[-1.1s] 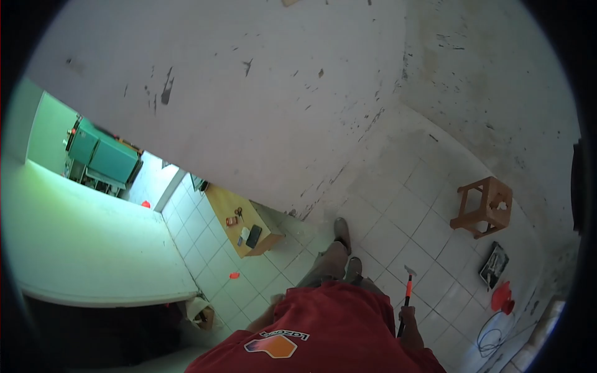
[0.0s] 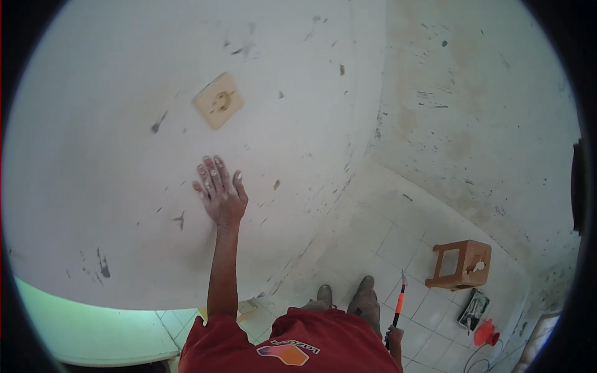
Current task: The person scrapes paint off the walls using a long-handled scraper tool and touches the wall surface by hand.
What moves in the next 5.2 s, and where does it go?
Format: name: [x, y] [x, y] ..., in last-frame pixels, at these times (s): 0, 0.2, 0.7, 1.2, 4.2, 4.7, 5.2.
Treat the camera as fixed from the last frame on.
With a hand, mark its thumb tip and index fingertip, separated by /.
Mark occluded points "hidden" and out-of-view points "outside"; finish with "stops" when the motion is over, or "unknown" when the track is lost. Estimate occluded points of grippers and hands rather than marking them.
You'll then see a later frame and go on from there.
long-handled scraper with orange and black handle: [399, 305] [404, 304] [433, 283] [440, 259] hidden hidden [437, 264]
left hand: [237, 174]/[214, 158] [283, 144]/[273, 122] [347, 135]/[348, 119] [342, 98]/[336, 75] [351, 104]/[345, 86] [366, 86]/[346, 75] [361, 88]/[344, 75]
right hand: [390, 326]/[388, 330] [394, 324]/[394, 328] [431, 296]/[430, 299] [438, 272]/[438, 275] unknown

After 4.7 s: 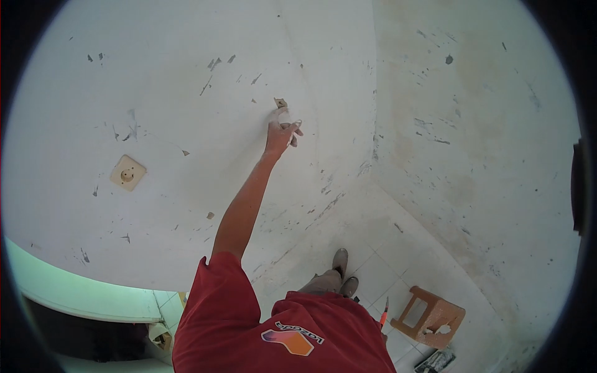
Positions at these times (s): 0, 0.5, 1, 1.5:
left hand: [300, 127]/[284, 110] [297, 127]/[284, 110] [288, 130]/[278, 106] [289, 138]/[280, 110]

